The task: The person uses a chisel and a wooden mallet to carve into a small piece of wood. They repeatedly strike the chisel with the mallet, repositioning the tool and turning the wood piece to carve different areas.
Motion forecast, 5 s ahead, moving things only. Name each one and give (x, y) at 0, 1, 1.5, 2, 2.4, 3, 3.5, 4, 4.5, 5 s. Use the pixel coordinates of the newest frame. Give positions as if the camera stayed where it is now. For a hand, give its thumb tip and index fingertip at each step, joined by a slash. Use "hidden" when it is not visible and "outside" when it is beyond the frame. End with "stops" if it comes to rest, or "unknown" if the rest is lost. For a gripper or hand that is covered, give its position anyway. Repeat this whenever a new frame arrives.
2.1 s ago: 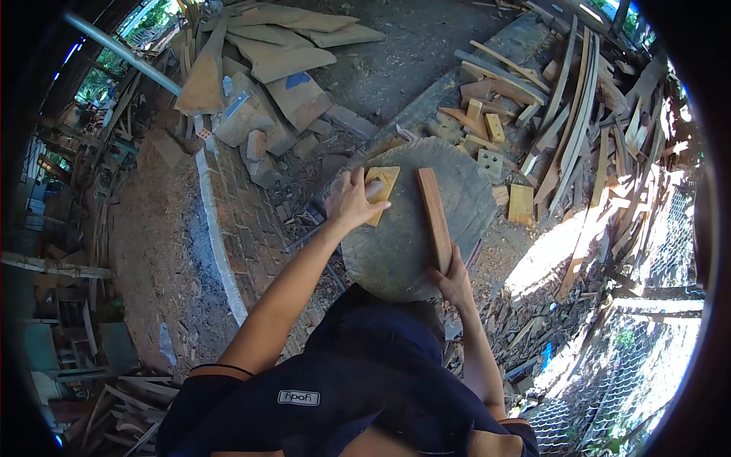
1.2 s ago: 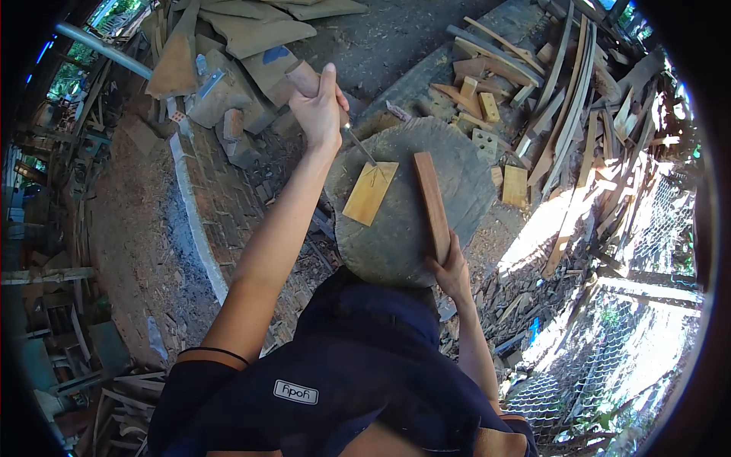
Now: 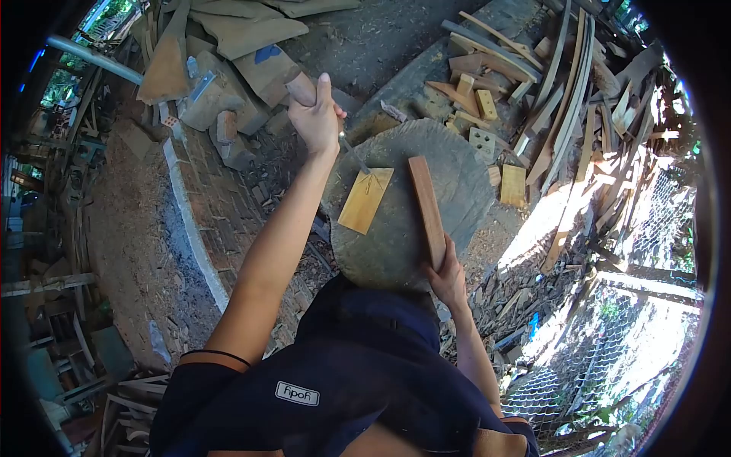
wooden-handled chisel: (330, 119) (330, 103) (355, 121) (324, 132) (303, 141) (305, 141) (314, 129) (314, 127) (331, 115) (339, 135)
reddish wooden bar mallet: (428, 211) (429, 201) (371, 92) (366, 107) (422, 138) (441, 175) (439, 178) (437, 180) (429, 81) (340, 116)
left hand: (325, 74)/(322, 91) (347, 85)/(332, 88) (376, 105)/(345, 92) (390, 114)/(360, 97) (288, 108)/(287, 115) (291, 101)/(286, 114) (313, 92)/(303, 99) (315, 91)/(299, 90) (354, 95)/(323, 95) (363, 111)/(328, 101)
right hand: (426, 264)/(445, 230) (429, 257)/(447, 221) (469, 159)/(434, 90) (459, 170)/(414, 101) (436, 211)/(449, 158) (440, 239)/(458, 196) (440, 240)/(457, 198) (438, 243)/(456, 201) (441, 175)/(463, 92) (426, 158)/(382, 105)

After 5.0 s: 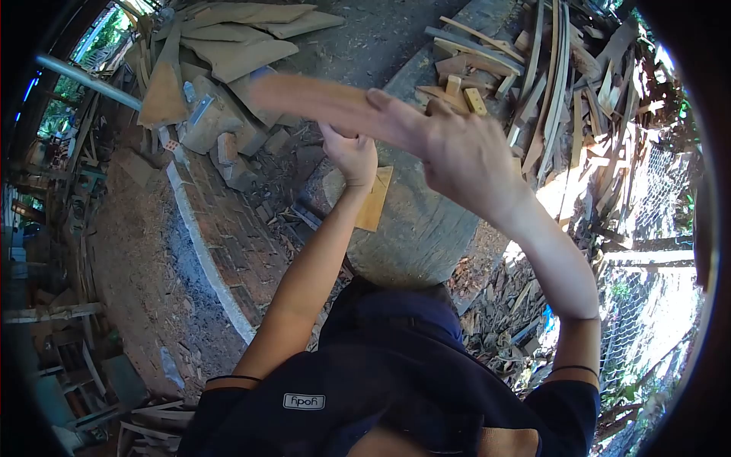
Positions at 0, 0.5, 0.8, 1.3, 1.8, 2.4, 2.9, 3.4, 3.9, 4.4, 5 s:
wooden-handled chisel: (345, 133) (305, 158) (317, 138) (318, 132) (315, 126) (334, 110) (338, 123) (329, 119) (290, 177) (339, 162) (372, 203)
reddish wooden bar mallet: (348, 109) (422, 154) (436, 160) (438, 169) (435, 172) (405, 66) (342, 93) (381, 74) (403, 174) stops
left hand: (365, 109)/(333, 103) (287, 124)/(276, 132) (312, 104)/(299, 110) (315, 96)/(304, 106) (322, 97)/(306, 99) (354, 92)/(326, 93) (357, 104)/(326, 96) (349, 104)/(319, 100) (252, 158)/(260, 169) (356, 162)/(331, 154) (375, 219)/(359, 171)
right hand: (427, 140)/(384, 96) (443, 219)/(446, 168) (446, 225)/(458, 179) (449, 231)/(460, 186) (452, 231)/(458, 185) (438, 144)/(438, 73) (407, 115)/(376, 61) (427, 162)/(410, 94) (420, 230)/(424, 186) stops

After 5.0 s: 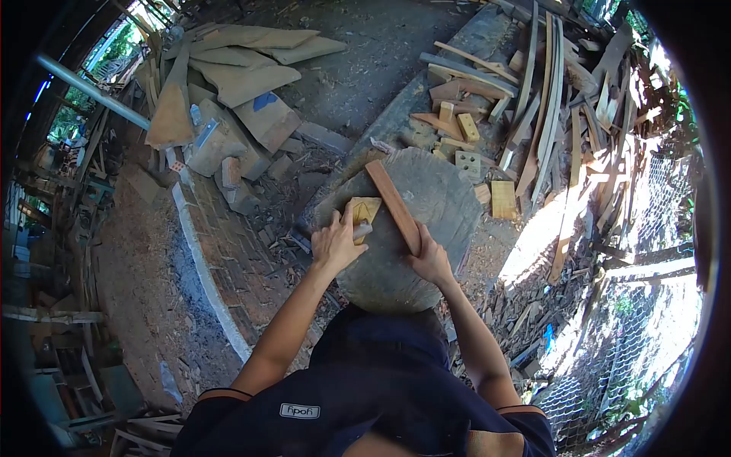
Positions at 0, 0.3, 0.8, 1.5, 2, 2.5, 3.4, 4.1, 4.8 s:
wooden-handled chisel: (361, 231) (336, 224) (334, 212) (302, 183) (306, 179) (311, 177) (338, 177) (306, 176) (298, 181)
reddish wooden bar mallet: (395, 206) (395, 207) (395, 206) (395, 206) (394, 207) (393, 207) (300, 149) (362, 146) (375, 216)
small yellow marked wood piece: (361, 217) (355, 230) (352, 230) stops
left hand: (364, 247)/(348, 200) (351, 230)/(350, 239) (345, 226)/(332, 194) (287, 144)/(276, 150) (296, 144)/(291, 152) (306, 141)/(302, 151) (358, 161)/(341, 157) (317, 158)/(301, 152) (289, 151)/(281, 161)
right hand: (408, 258)/(416, 216) (407, 257)/(415, 216) (409, 257)/(417, 218) (409, 257)/(416, 217) (408, 258)/(415, 218) (408, 258)/(416, 218) (394, 167)/(334, 126) (404, 225)/(392, 163) (404, 266)/(400, 223)

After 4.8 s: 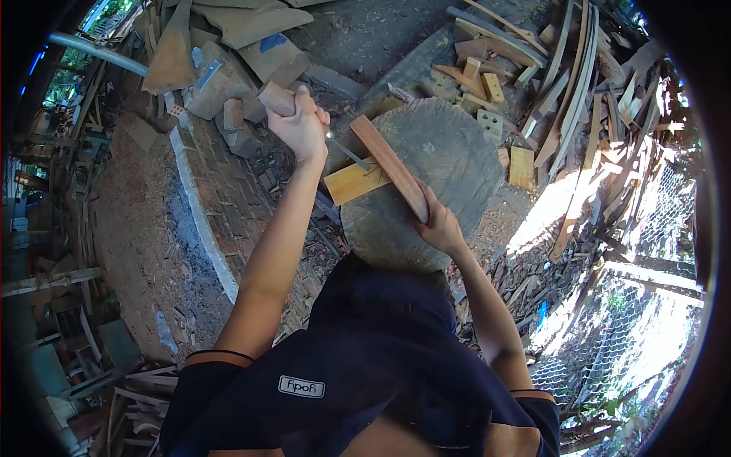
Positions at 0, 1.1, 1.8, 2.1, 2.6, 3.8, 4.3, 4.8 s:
wooden-handled chisel: (311, 121) (366, 123) (353, 110) (344, 109) (302, 163) (330, 109) (353, 123) (351, 115)
reddish wooden bar mallet: (392, 166) (359, 76) (404, 83) (397, 170) (391, 168) (395, 169) (351, 90) (416, 69)
left hand: (303, 87)/(292, 97) (386, 113)/(366, 102) (376, 102)/(355, 93) (368, 98)/(347, 91) (274, 136)/(267, 141) (347, 93)/(331, 98) (377, 103)/(348, 96) (378, 105)/(347, 93)
right hand: (419, 223)/(419, 177) (474, 133)/(420, 74) (443, 184)/(434, 112) (415, 227)/(418, 180) (416, 225)/(417, 182) (416, 229)/(420, 187) (457, 146)/(409, 89) (455, 139)/(450, 62)

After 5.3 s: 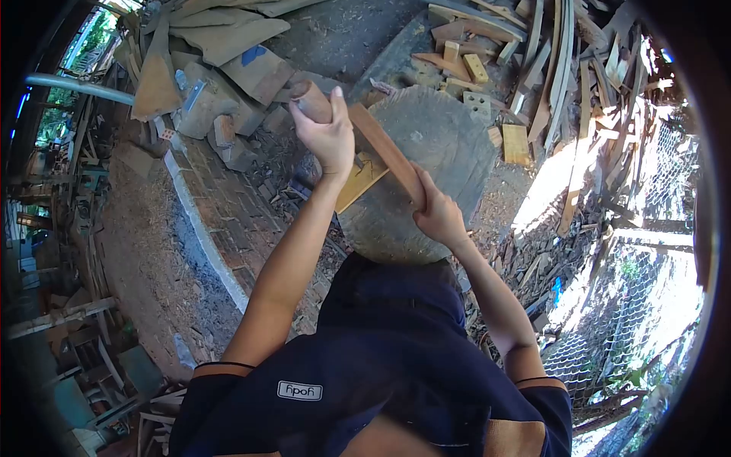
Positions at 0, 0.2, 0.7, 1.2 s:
wooden-handled chisel: (318, 109) (304, 130) (293, 136) (311, 120)
left hand: (335, 91)/(309, 87) (308, 95)/(294, 108) (265, 104)/(262, 115) (309, 83)/(296, 93)

